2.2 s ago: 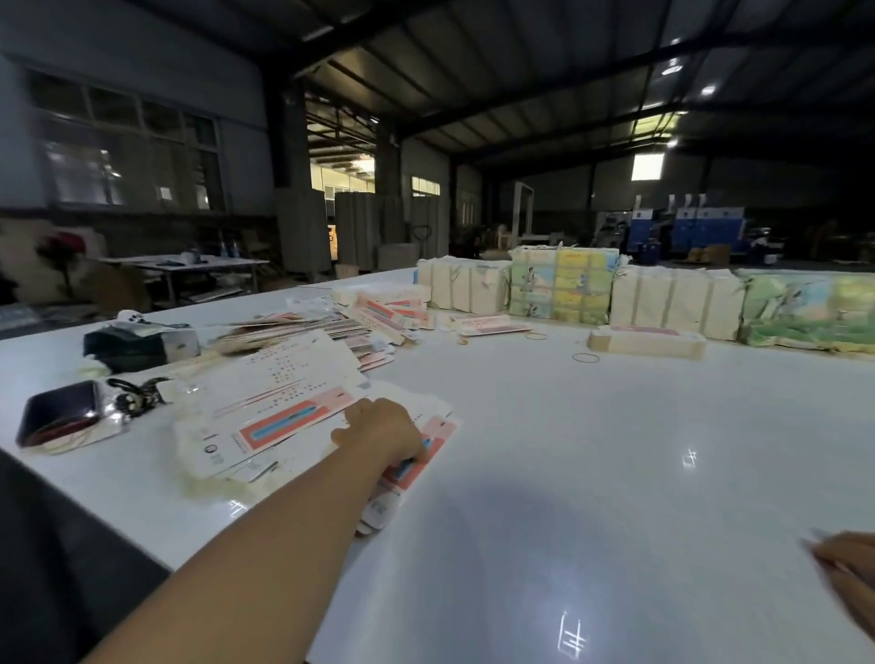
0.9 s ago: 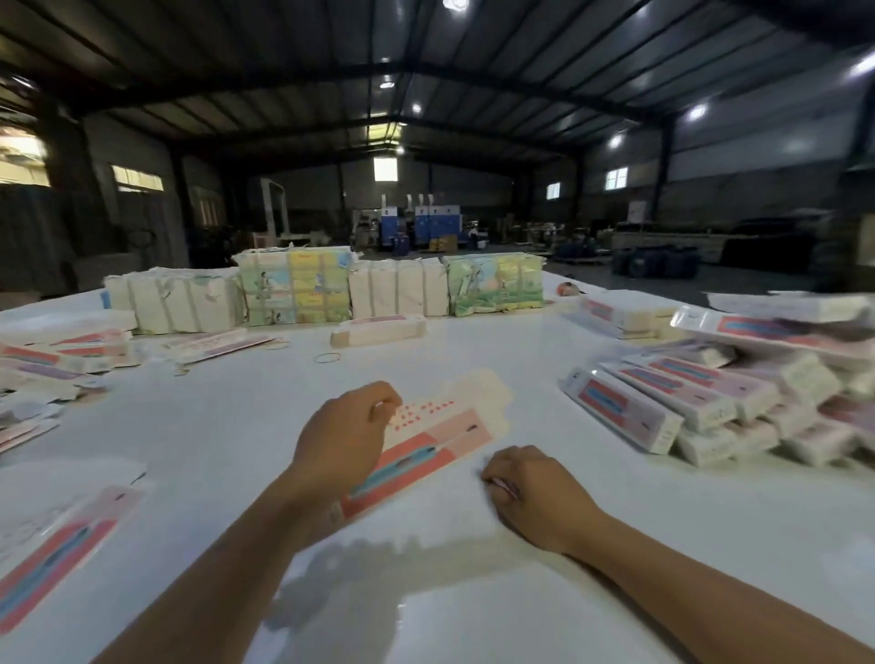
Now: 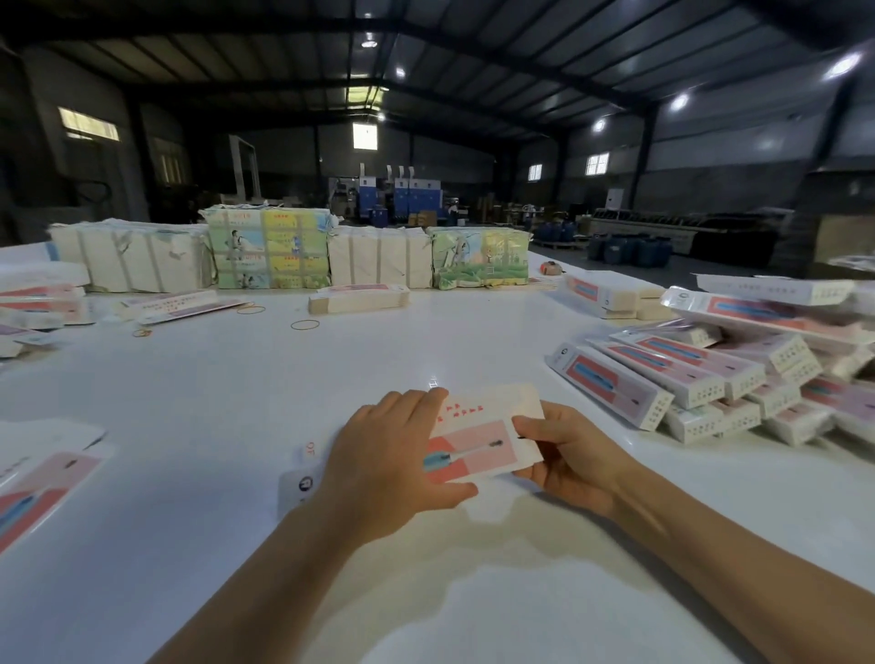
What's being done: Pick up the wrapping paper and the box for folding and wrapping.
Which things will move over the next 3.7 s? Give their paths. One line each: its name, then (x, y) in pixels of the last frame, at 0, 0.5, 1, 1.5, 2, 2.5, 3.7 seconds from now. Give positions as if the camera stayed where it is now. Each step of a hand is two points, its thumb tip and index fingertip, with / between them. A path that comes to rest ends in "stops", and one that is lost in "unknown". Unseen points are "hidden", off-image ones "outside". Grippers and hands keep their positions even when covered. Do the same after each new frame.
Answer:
pink and white toothbrush carton: (427, 445) (423, 440) (420, 437) (412, 422) (423, 441) (429, 447) (418, 439)
left hand: (480, 487)/(448, 393) (464, 470)/(434, 379) (470, 448)/(434, 408) (461, 445)/(417, 400) (471, 460)/(428, 393) (478, 458)/(432, 397) (465, 458)/(425, 392)
right hand: (505, 429)/(481, 414) (498, 418)/(515, 366) (497, 428)/(465, 451) (514, 394)/(511, 371) (499, 398)/(514, 344) (500, 400)/(496, 399) (500, 402)/(475, 388)

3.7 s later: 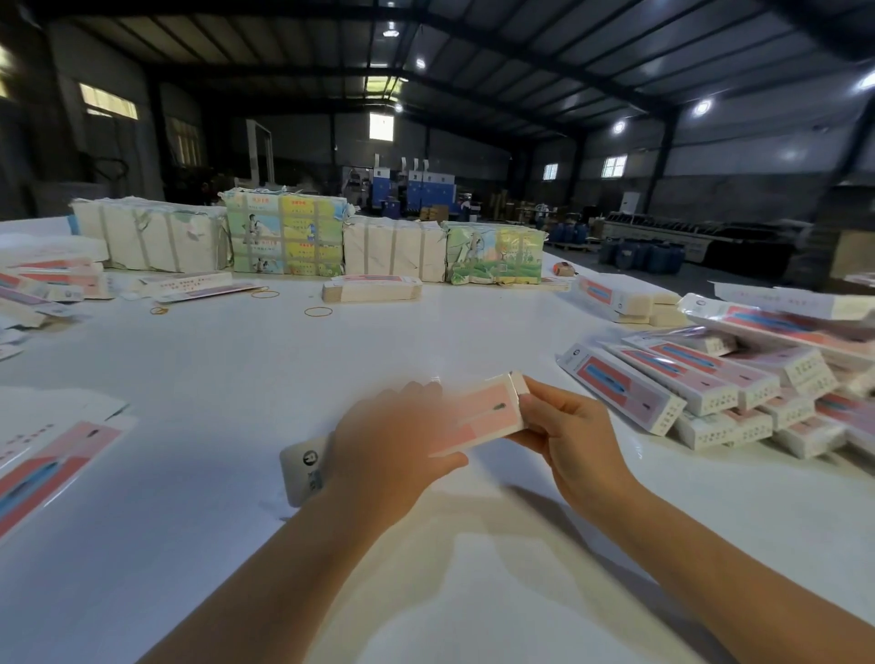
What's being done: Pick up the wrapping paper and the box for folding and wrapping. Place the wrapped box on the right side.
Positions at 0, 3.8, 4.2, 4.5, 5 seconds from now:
pink and white toothbrush carton: (432, 429) hidden hidden hidden (839, 287)
pink and white toothbrush carton: (48, 459) hidden hidden (204, 406) (450, 444)

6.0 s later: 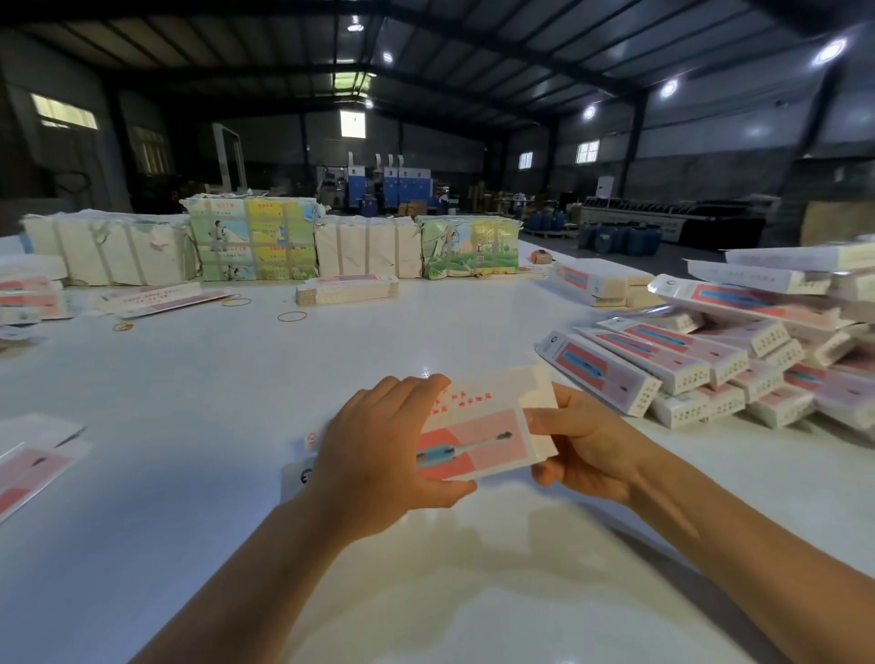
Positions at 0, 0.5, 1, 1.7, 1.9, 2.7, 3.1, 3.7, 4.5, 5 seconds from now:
pink and white toothbrush carton: (437, 438) (423, 421) (414, 419) (429, 450) (432, 449) (438, 446) (418, 444) (428, 448) (414, 457) (693, 179)
left hand: (475, 486)/(446, 392) (468, 445)/(435, 386) (459, 433)/(422, 402) (474, 463)/(434, 424) (477, 464)/(433, 426) (501, 462)/(454, 401) (461, 448)/(427, 404) (459, 452)/(433, 403) (459, 478)/(435, 404) unknown
right hand: (503, 435)/(483, 397) (514, 395)/(520, 358) (503, 404)/(494, 375) (488, 419)/(469, 412) (485, 422)/(462, 419) (492, 400)/(473, 402) (486, 396)/(463, 395) (503, 406)/(484, 430) (460, 466)/(455, 372) (693, 225)/(704, 203)

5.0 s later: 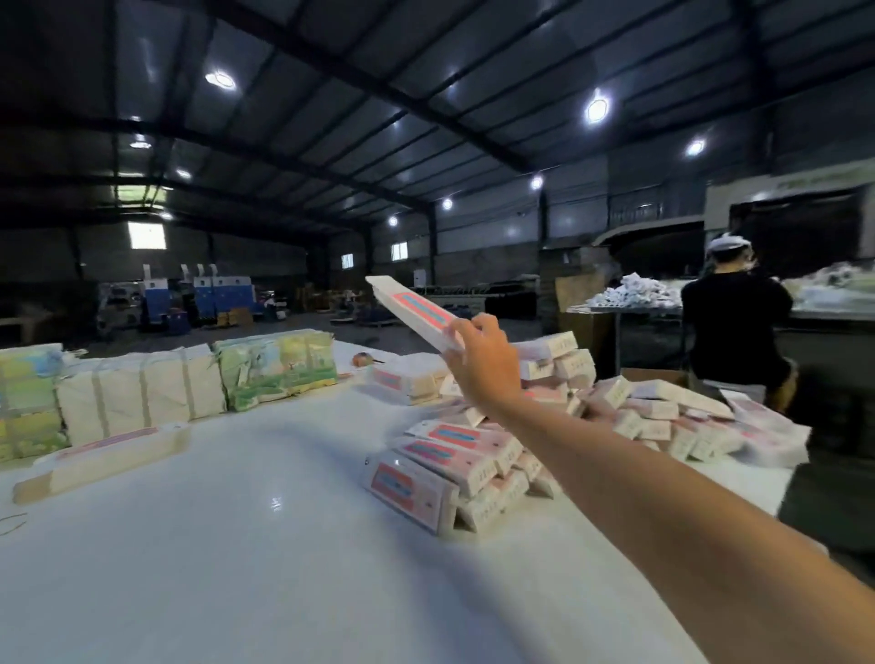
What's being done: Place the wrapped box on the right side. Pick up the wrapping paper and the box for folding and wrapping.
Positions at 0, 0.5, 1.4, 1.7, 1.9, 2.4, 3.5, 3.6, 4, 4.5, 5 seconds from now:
pink and white toothbrush carton: (427, 316) (462, 338) hidden hidden hidden (467, 396) stops
pink and white toothbrush carton: outside outside outside hidden outside (92, 648) outside outside outside outside outside
right hand: (446, 345)/(450, 325) (443, 332)/(444, 314) outside outside outside outside (209, 623)/(224, 565) (208, 620)/(207, 589) outside (185, 627)/(150, 633) (191, 632)/(164, 647)

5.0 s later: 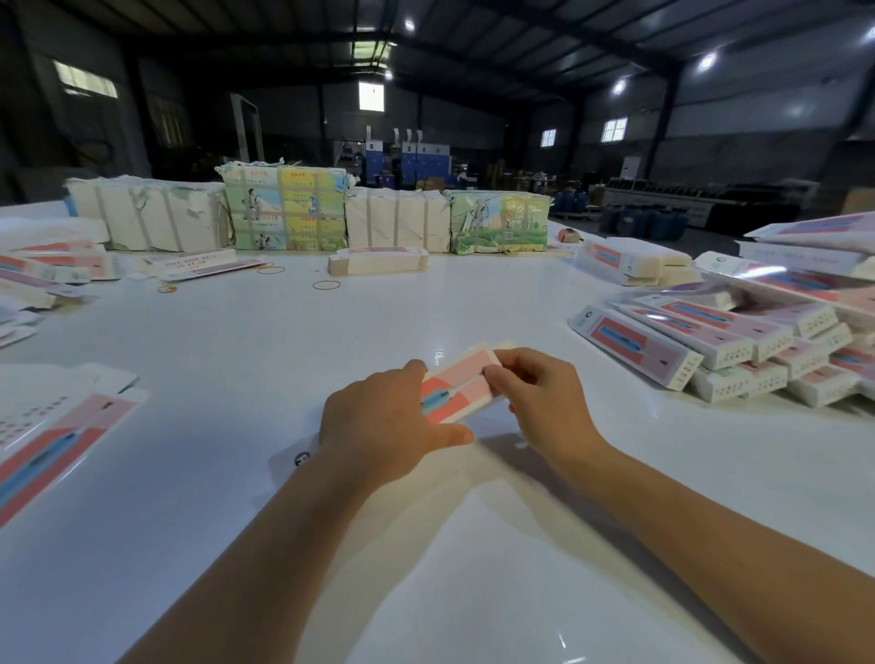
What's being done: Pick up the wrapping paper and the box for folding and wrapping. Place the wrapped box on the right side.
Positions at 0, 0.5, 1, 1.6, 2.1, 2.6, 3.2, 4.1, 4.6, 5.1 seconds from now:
pink and white toothbrush carton: (421, 403) (427, 396) (432, 404) (423, 403) (425, 399) (419, 408) (394, 406) (804, 210) (829, 234) (829, 234)
left hand: (470, 422)/(426, 383) (476, 411)/(425, 374) (484, 417)/(432, 381) (469, 412)/(434, 345) (471, 412)/(428, 359) (485, 412)/(439, 370) (456, 414)/(425, 353) (509, 405)/(480, 415) (487, 435)/(477, 443) (471, 394)/(466, 386)
right hand: (490, 363)/(477, 363) (489, 352)/(553, 304) (476, 365)/(471, 347) (497, 371)/(479, 357) (513, 351)/(474, 347) (497, 353)/(481, 342) (464, 418)/(448, 329) (835, 234)/(831, 214) (617, 267)/(600, 272) (508, 408)/(499, 412)

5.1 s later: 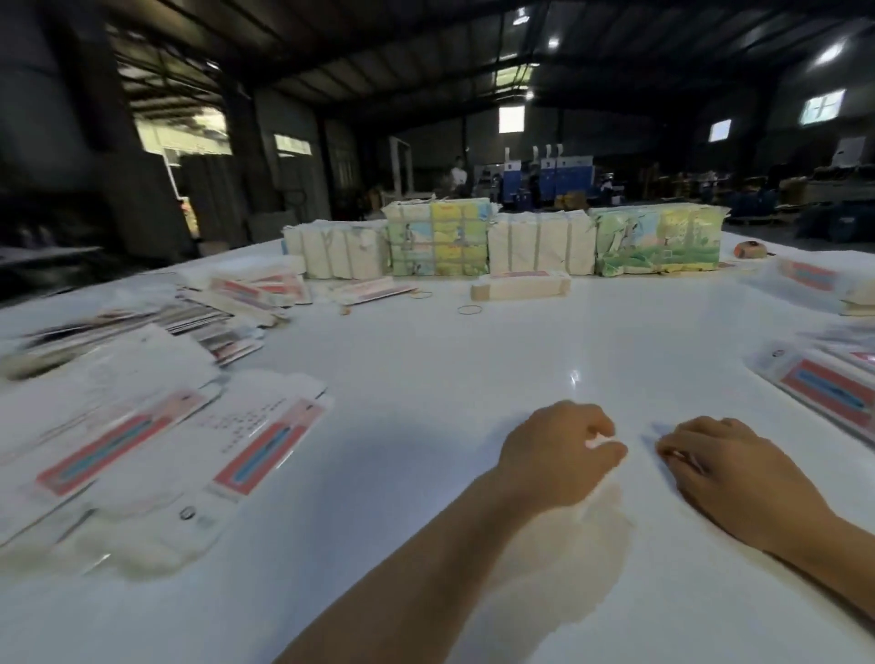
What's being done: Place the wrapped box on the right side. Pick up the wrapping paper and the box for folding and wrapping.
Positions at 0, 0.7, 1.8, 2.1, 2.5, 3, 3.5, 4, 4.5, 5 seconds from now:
pink and white toothbrush carton: (246, 445) (239, 465) (611, 432) (657, 441) (638, 447) (615, 441) (600, 436) (615, 457) (621, 473) (621, 454)
left hand: (624, 439)/(617, 428) (287, 450)/(220, 398) (601, 462)/(590, 364) (679, 476)/(627, 372) (677, 486)/(608, 382) (652, 468)/(596, 414) (650, 444)/(580, 402) (663, 470)/(601, 408) (667, 479)/(609, 428) (671, 464)/(599, 418)
right hand: (667, 459)/(655, 460) (680, 467)/(635, 477) (715, 448)/(672, 427) (711, 398)/(659, 395) (694, 414)/(727, 369) (657, 462)/(644, 442) (686, 408)/(692, 371) (676, 417)/(684, 388) (679, 426)/(692, 432) (669, 402)/(720, 352)

